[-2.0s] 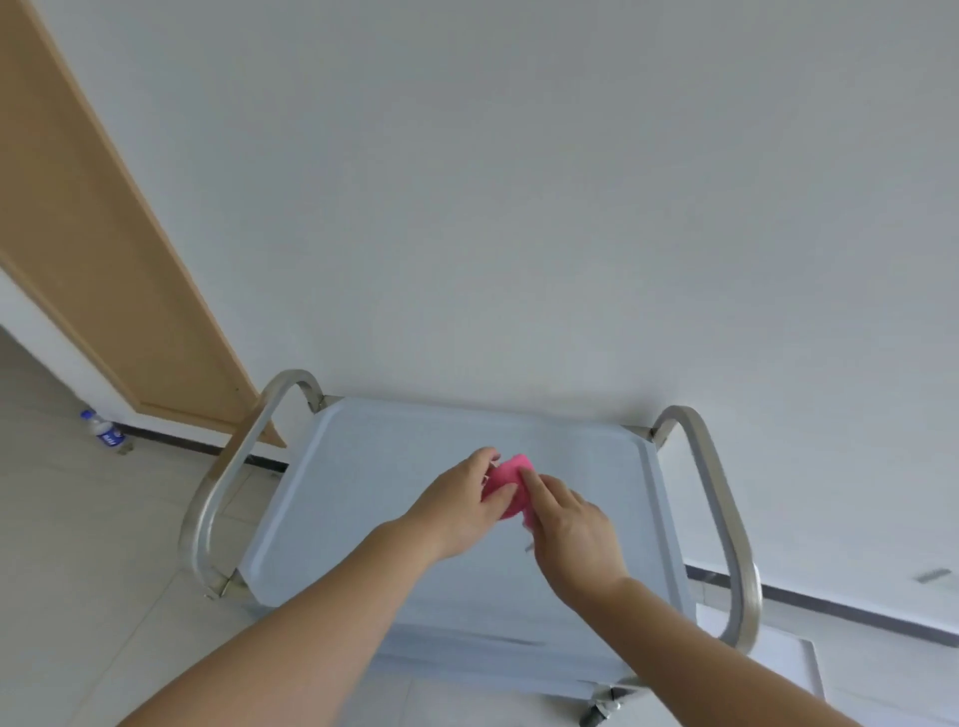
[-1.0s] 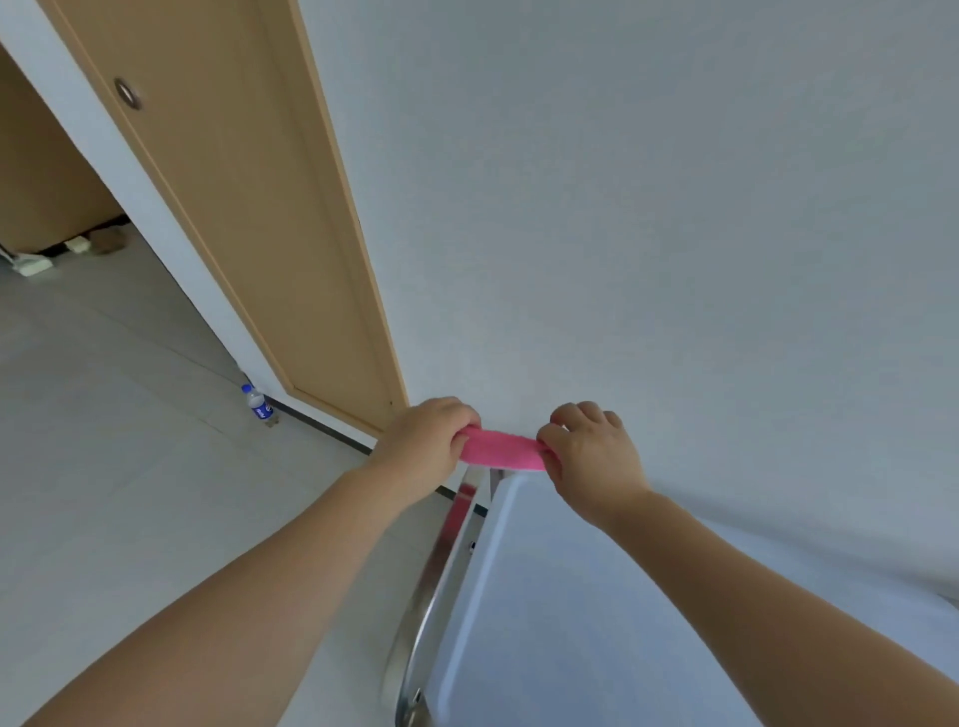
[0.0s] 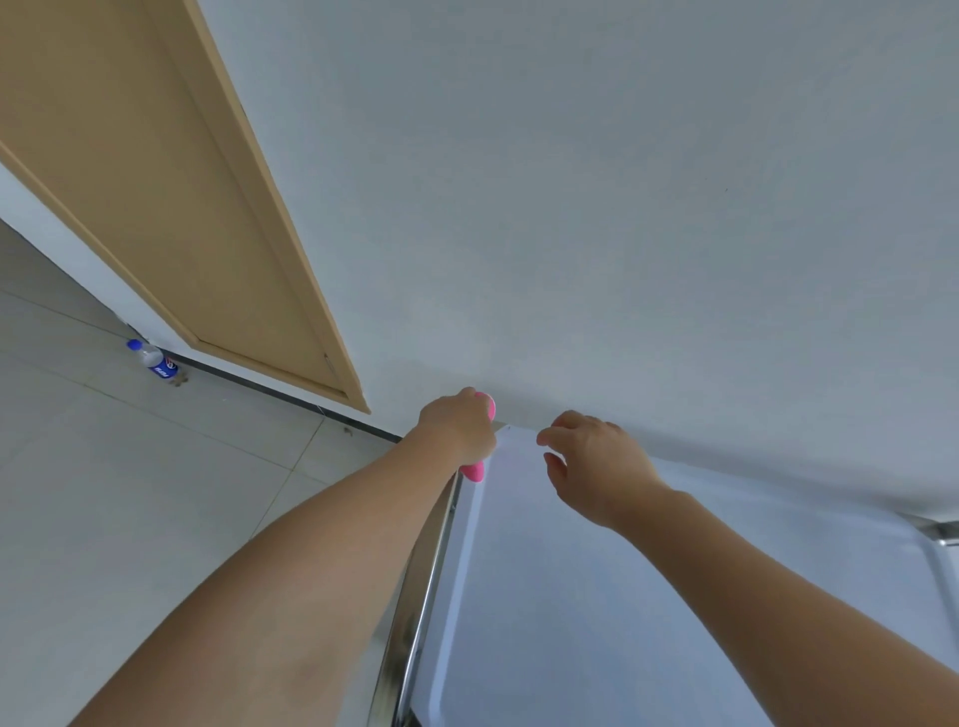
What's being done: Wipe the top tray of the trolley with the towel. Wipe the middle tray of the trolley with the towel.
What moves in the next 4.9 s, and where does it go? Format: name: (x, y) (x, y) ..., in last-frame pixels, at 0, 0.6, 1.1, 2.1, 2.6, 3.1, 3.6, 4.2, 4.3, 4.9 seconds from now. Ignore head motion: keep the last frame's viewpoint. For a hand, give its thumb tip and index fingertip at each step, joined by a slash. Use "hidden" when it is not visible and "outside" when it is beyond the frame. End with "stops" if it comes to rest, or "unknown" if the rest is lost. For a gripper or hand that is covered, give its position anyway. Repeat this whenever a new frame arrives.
pink towel: (479, 462) (452, 451) (429, 614) (408, 703) outside outside outside outside outside outside
left hand: (469, 444)/(483, 422) (451, 513)/(452, 433) (408, 685)/(406, 594) outside/(377, 715) outside outside outside outside outside outside
right hand: (550, 446)/(540, 442) (547, 519)/(539, 508) (632, 702)/(610, 677) outside outside outside outside outside outside outside

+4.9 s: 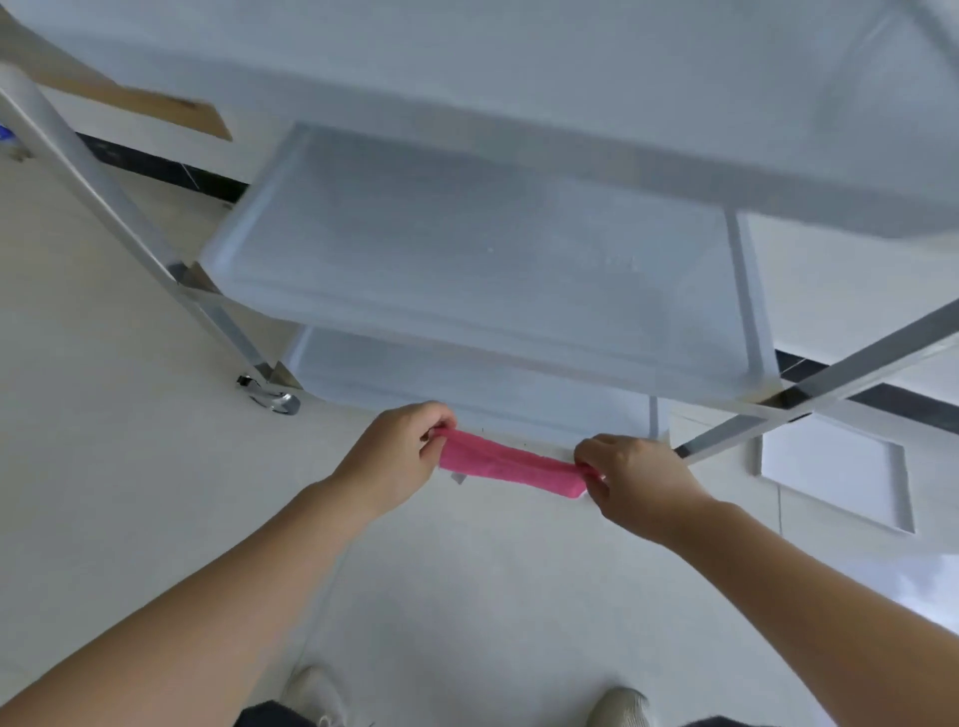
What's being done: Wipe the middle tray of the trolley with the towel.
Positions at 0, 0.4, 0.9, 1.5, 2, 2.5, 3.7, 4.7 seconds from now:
pink towel: (511, 463) (579, 393) (671, 353) (635, 335) (649, 325) (708, 256) (592, 333) (667, 201)
left hand: (438, 436)/(454, 429) (514, 350)/(516, 342) (616, 339)/(622, 339) (532, 335)/(528, 339) (535, 339)/(533, 345) (533, 340)/(531, 345) (504, 344)/(498, 338) (462, 316)/(468, 318)
right hand: (593, 467)/(588, 470) (670, 390)/(663, 376) (742, 370)/(711, 350) (660, 361)/(631, 332) (652, 342)/(636, 307) (697, 250)/(698, 227) (586, 328)/(566, 294) (654, 194)/(653, 170)

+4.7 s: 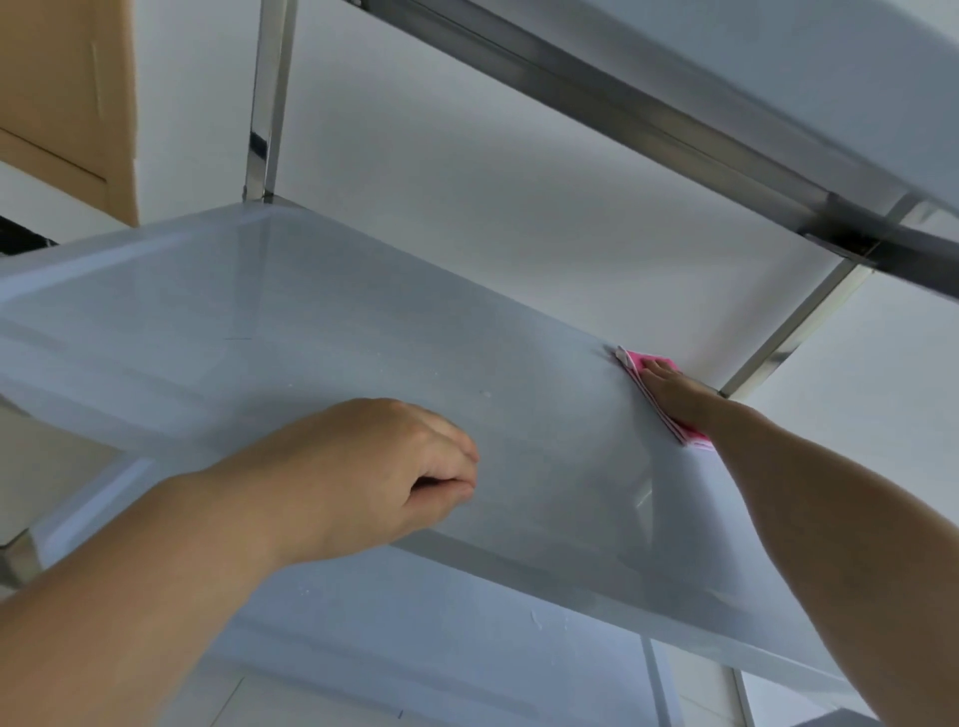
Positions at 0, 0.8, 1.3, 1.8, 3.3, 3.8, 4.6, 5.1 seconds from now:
pink towel: (659, 393) (562, 503) (523, 499) (550, 379) (402, 445) (347, 379) (442, 302) (234, 372)
left hand: (474, 480)/(466, 488) (463, 471)/(436, 489) (299, 400)/(302, 418) (307, 406)/(317, 419) (151, 353)/(175, 366) (121, 351)/(162, 366) (24, 376)/(82, 333) (18, 374)/(69, 327)
right hand: (649, 382)/(641, 359) (545, 503)/(514, 441) (503, 492)/(455, 446) (526, 358)/(514, 332) (394, 442)/(348, 388) (324, 365)/(289, 320) (407, 278)/(402, 265) (206, 352)/(174, 295)

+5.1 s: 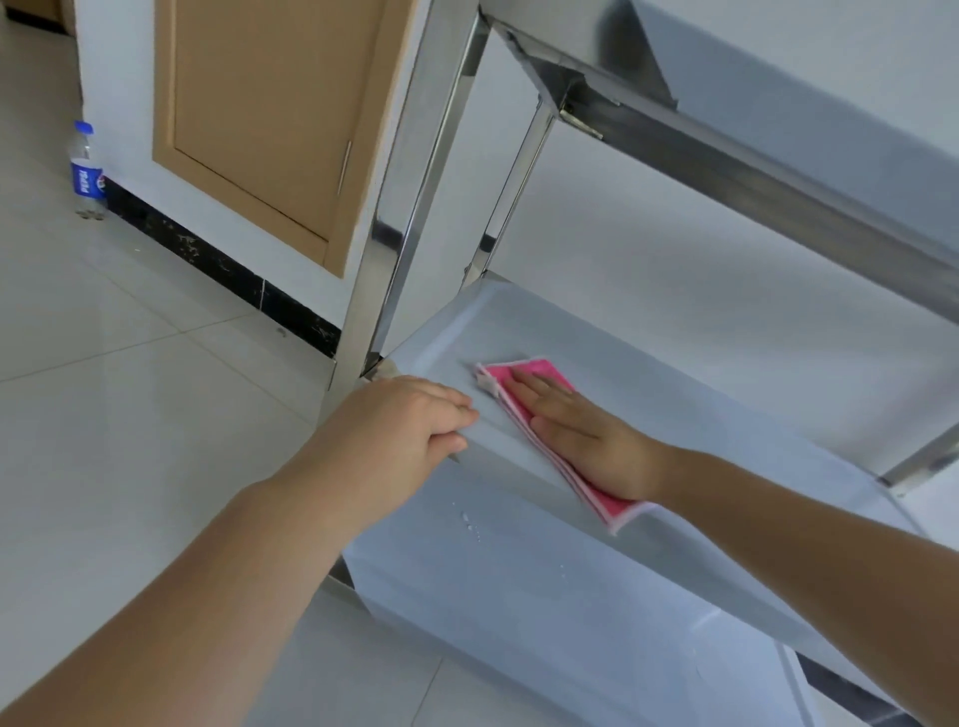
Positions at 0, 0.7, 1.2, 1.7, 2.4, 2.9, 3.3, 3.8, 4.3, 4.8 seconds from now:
pink towel: (554, 435) (568, 375) (551, 328) (513, 307) (480, 368) (440, 424) (441, 417) (392, 389) (470, 419) (631, 514)
left hand: (464, 430)/(484, 399) (456, 416)/(491, 399) (455, 423)/(494, 407) (455, 418)/(492, 402) (324, 461)/(360, 466) (294, 485)/(322, 492) (302, 496)/(315, 503) (330, 537)/(317, 565) (412, 577)/(389, 598) (551, 633)/(526, 644)
right hand: (535, 418)/(513, 373) (545, 355)/(530, 331) (522, 305)/(512, 297) (485, 283)/(474, 273) (450, 348)/(422, 315) (432, 433)/(396, 373) (452, 471)/(383, 414) (365, 454)/(310, 389) (454, 492)/(399, 431) (618, 580)/(565, 525)

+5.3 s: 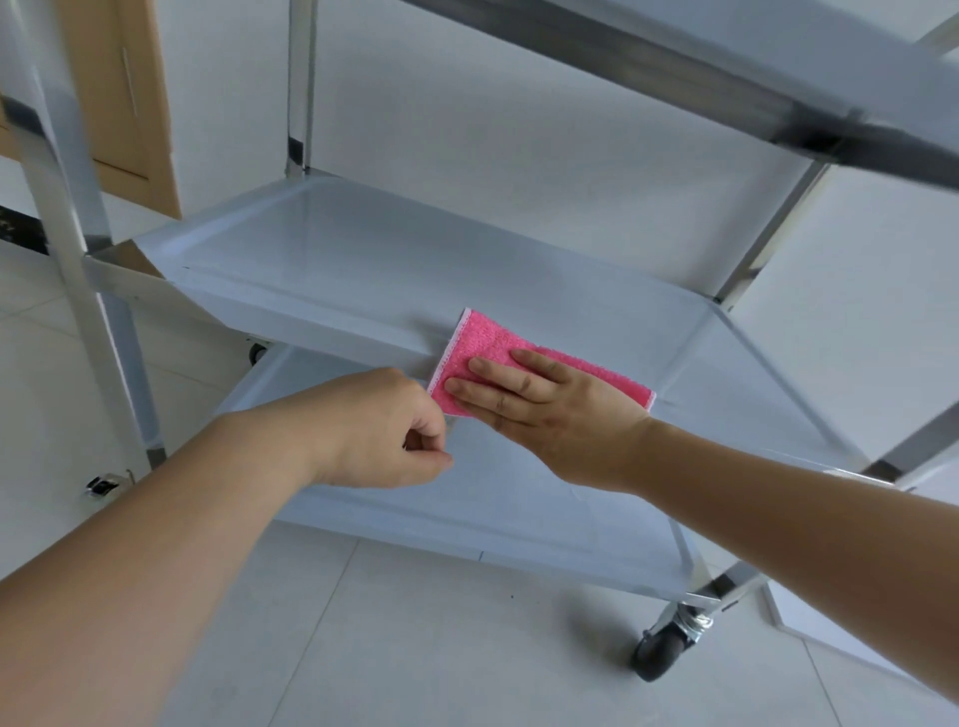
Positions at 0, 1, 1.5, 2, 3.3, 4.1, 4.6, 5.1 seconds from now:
pink towel: (521, 373) (787, 454) (833, 471) (859, 484) outside outside outside outside
left hand: (451, 456)/(424, 468) (710, 518)/(688, 520) (770, 504)/(760, 515) (825, 424)/(829, 423) outside outside outside/(954, 390) outside/(958, 397)
right hand: (522, 428)/(460, 394) (790, 495)/(732, 467) (847, 520)/(792, 483) (888, 522)/(865, 510) outside outside outside outside

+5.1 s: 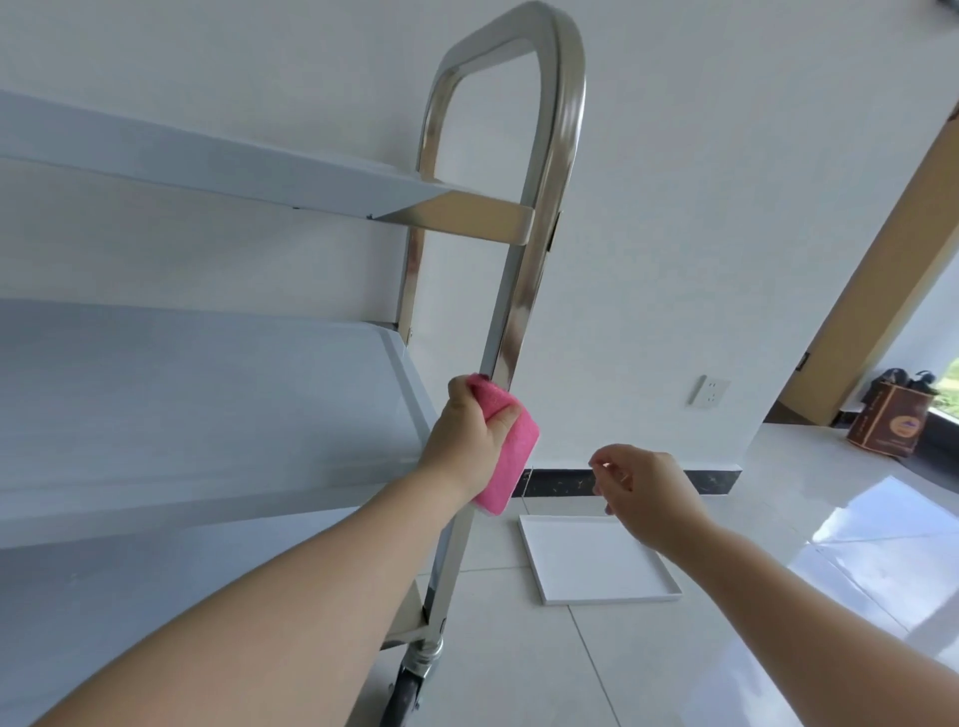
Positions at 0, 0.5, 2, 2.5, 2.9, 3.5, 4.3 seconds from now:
pink towel: (508, 442) (550, 325) outside hidden hidden outside outside
left hand: (513, 396)/(488, 380) (550, 265)/(517, 260) outside unknown
right hand: (600, 469)/(589, 475) (588, 454)/(576, 459) outside outside outside outside outside

